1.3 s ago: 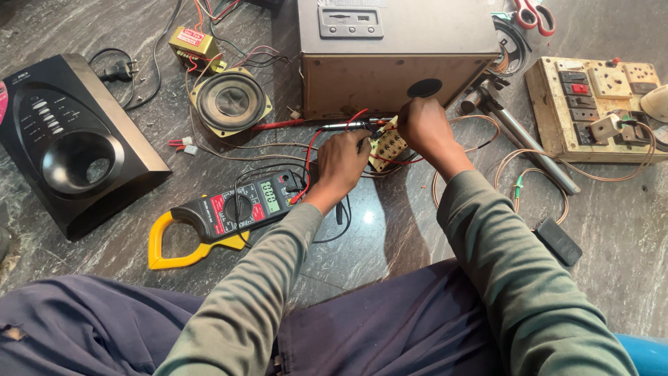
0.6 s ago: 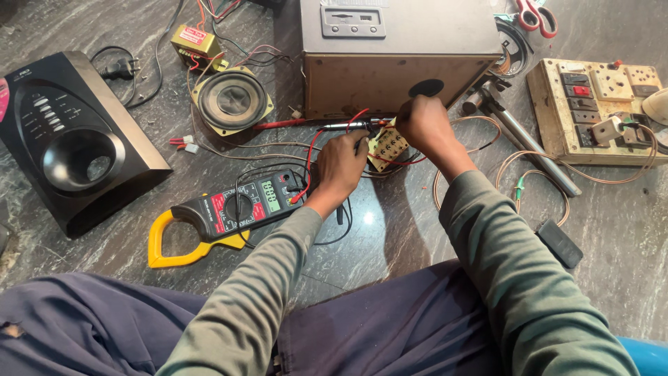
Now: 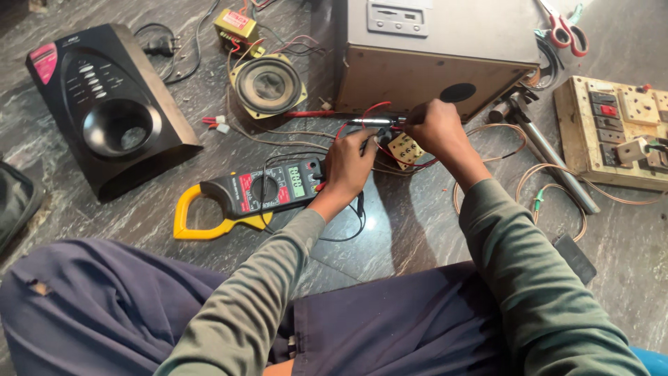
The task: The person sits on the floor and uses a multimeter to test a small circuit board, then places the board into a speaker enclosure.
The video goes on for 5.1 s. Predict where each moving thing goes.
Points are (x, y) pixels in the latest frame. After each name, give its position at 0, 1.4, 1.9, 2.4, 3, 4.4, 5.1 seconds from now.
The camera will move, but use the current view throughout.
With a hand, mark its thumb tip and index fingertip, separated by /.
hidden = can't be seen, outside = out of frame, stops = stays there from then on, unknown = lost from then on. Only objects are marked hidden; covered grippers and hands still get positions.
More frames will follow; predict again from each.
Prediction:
clamp multimeter with yellow jaws: (250, 194) (267, 198) (276, 191) stops
black test probe: (368, 141) (276, 101) (272, 100) (266, 99) (267, 97) (288, 106) (301, 109)
red test probe: (400, 126) (290, 118) stops
left hand: (375, 137)/(376, 129) (274, 117)/(274, 107) (270, 112)/(270, 102) (268, 112)/(264, 100) (269, 114)/(263, 98) (291, 111)/(294, 97) (297, 115)/(304, 100)
right hand: (410, 125)/(411, 119) (290, 192)/(289, 187) (288, 177)/(303, 174) (298, 189)/(305, 179) (307, 187)/(306, 180) (308, 186)/(285, 171) (308, 187)/(286, 175)

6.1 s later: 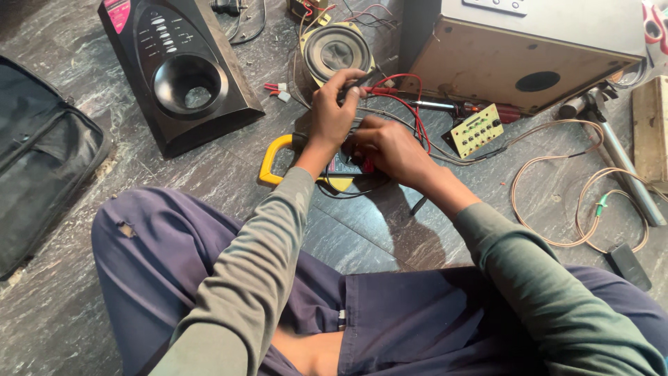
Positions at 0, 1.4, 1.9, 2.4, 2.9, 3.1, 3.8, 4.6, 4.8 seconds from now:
black test probe: (358, 82) (351, 67) (350, 68) (351, 69) (348, 63) (346, 61) (355, 65) (343, 89) (406, 89)
left hand: (354, 88)/(363, 73) (344, 80)/(350, 68) (343, 80)/(349, 69) (342, 79)/(350, 69) (337, 74)/(351, 70) (336, 72)/(350, 68) (344, 74)/(357, 69) (356, 80)/(358, 78) (398, 96)/(400, 99)
right hand: (361, 151)/(351, 146) (360, 157)/(360, 148) (353, 157)/(366, 154) (358, 156)/(363, 147) (356, 156)/(358, 145) (351, 152)/(371, 152) (361, 154)/(365, 148) (485, 135)/(474, 133) (547, 129)/(557, 138)

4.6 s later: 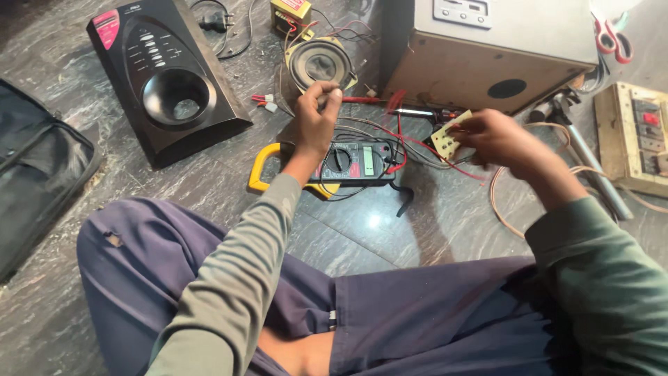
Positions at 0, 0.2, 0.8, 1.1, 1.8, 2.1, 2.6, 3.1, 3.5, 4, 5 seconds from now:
black test probe: (327, 99) (386, 97) (429, 163) (422, 163) (421, 160) stops
left hand: (339, 90)/(341, 88) (379, 104)/(381, 107) (434, 164)/(431, 156) (429, 161)/(425, 155) (429, 158)/(424, 154) stops
right hand: (462, 140)/(452, 138) (519, 133)/(528, 141) (466, 127)/(469, 121) (464, 125)/(468, 121) (468, 120)/(466, 119) (465, 120)/(465, 118) (466, 119)/(465, 120) (466, 115)/(468, 120) (465, 116)/(466, 121) stops

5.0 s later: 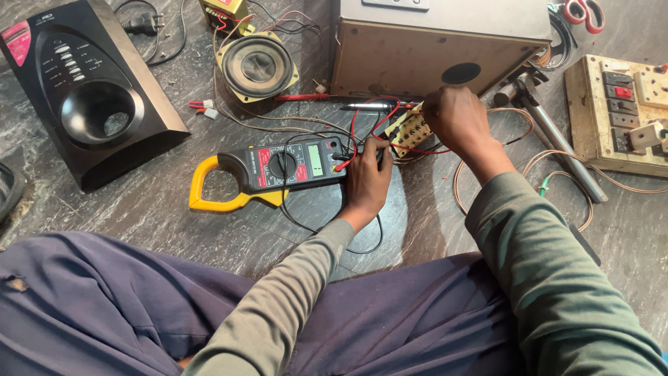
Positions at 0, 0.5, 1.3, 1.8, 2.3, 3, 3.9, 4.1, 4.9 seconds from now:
right hand: (428, 106)/(426, 109) (428, 108)/(425, 110) (428, 104)/(428, 108) (428, 105)/(428, 108) (430, 105)/(430, 107) (427, 111)/(428, 113) (423, 116)/(424, 110) (421, 118)/(423, 113) (419, 120)/(418, 111)

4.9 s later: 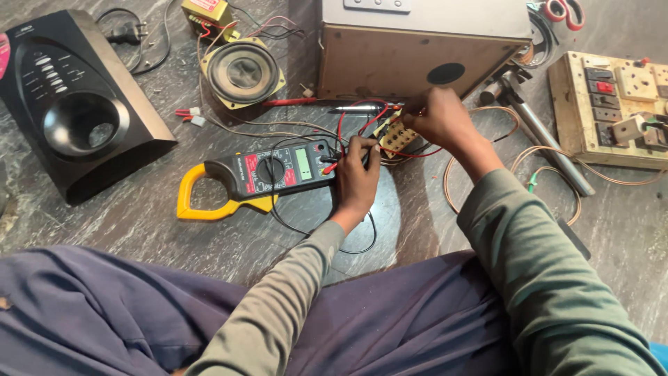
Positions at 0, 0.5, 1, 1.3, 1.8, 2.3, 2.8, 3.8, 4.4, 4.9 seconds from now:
black test probe: (369, 153) (368, 151) (369, 150) (370, 150) (371, 149) (371, 148) (262, 112) (240, 107) (230, 100) (226, 103)
left hand: (376, 146)/(372, 143) (377, 145)/(372, 143) (377, 146)/(373, 144) (377, 146)/(374, 144) (377, 146)/(374, 144) (378, 146)/(374, 144) (272, 106)/(257, 91) (239, 109)/(227, 103) (234, 108)/(216, 94) (230, 109)/(212, 93)
right hand: (408, 120)/(407, 111) (406, 120)/(406, 113) (406, 121)/(407, 114) (400, 123)/(406, 115) (398, 122)/(407, 114) (400, 120)/(406, 112) (347, 109)/(355, 103) (288, 159)/(289, 150) (289, 165)/(272, 154) (276, 164)/(285, 153)

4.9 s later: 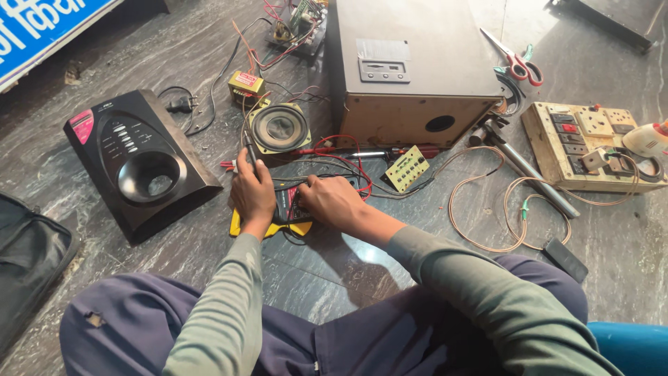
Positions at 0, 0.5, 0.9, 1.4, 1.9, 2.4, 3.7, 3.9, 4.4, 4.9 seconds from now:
clamp multimeter with yellow jaws: (287, 206) (285, 206) (270, 220) (265, 230) (265, 230) (265, 230) (283, 232) (272, 256) (263, 263) (263, 263)
black test probe: (252, 156) (248, 155) (242, 160) (280, 180) (426, 237) (422, 250) (387, 183) (377, 165) stops
white plug adapter: (595, 159) (595, 159) (595, 159) (595, 159) (594, 170) (594, 178) (577, 170) (577, 170) hidden hidden
left hand: (259, 160)/(244, 148) (255, 162)/(239, 149) (246, 166)/(233, 148) (287, 177)/(277, 180) (415, 296)/(402, 283) (416, 316)/(401, 299) (330, 194)/(316, 175) (329, 249)/(312, 238) (283, 171)/(266, 175) (226, 180)/(153, 152)
right hand: (300, 205)/(308, 196) (301, 204)/(307, 196) (301, 223)/(299, 198) (320, 216)/(312, 208) (583, 121)/(617, 107) (581, 182)/(598, 185) (327, 232)/(318, 226) (381, 181)/(389, 174) (359, 250)/(364, 244) (349, 208)/(355, 202)

